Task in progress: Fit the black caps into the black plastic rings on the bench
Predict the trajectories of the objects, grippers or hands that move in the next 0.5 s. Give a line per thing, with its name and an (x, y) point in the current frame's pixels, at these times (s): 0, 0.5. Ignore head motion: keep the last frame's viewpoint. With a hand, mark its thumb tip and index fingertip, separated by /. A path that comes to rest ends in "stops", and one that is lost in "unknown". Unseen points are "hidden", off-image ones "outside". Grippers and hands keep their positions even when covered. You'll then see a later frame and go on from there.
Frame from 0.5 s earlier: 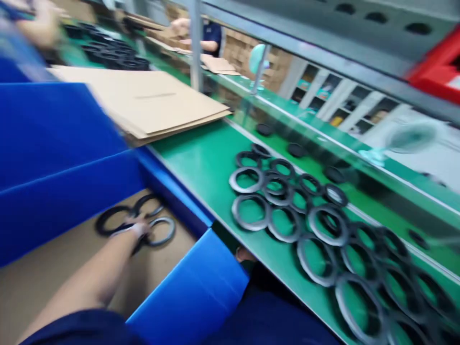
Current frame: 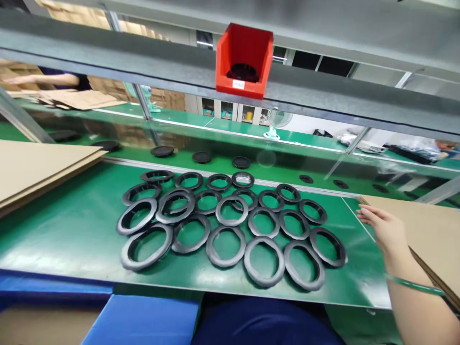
right hand: (359, 210)/(360, 208) (353, 208)/(347, 206)

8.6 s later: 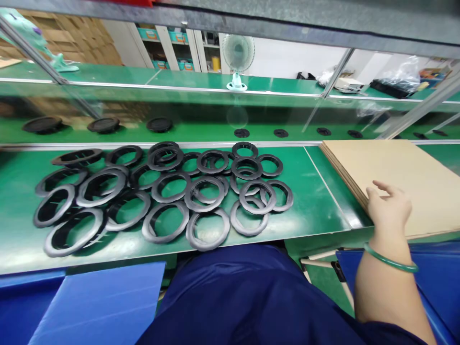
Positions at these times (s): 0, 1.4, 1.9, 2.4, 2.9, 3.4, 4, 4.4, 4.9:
black plastic ring: (213, 162) (213, 162) (213, 162) (213, 162) (211, 159) (218, 160) (215, 164) (216, 162) (220, 169)
round black cap: (242, 132) (242, 132) (242, 132) (242, 132) (230, 133) (238, 136) (233, 149) (228, 153) (226, 159)
right hand: (368, 190)/(374, 184) (347, 179)/(352, 173) (337, 170)/(341, 165) (269, 142)/(267, 141) (224, 129)/(228, 131) (238, 128)/(237, 129) (240, 144)/(238, 145) (236, 149)/(235, 151) (232, 155)/(230, 157)

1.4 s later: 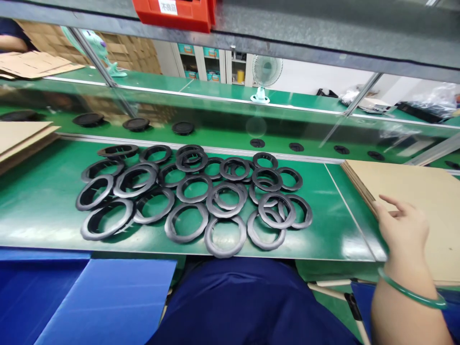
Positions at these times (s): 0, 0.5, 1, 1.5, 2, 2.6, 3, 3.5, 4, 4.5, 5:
black plastic ring: (235, 169) (235, 169) (235, 169) (234, 166) (242, 168) (239, 172) (240, 169) (242, 177) (244, 182) stops
round black cap: (257, 143) (257, 143) (257, 143) (250, 141) (262, 144) (260, 157) (255, 160) (253, 165) (247, 177) stops
right hand: (375, 204)/(380, 197) (365, 192)/(368, 187) (291, 155)/(289, 154) (246, 138)/(249, 140) (266, 141)/(265, 141) (267, 156)/(264, 156) (262, 160)/(261, 161) (259, 166)/(256, 167) (253, 177)/(252, 182) (254, 177)/(252, 181) (254, 180)/(248, 180)

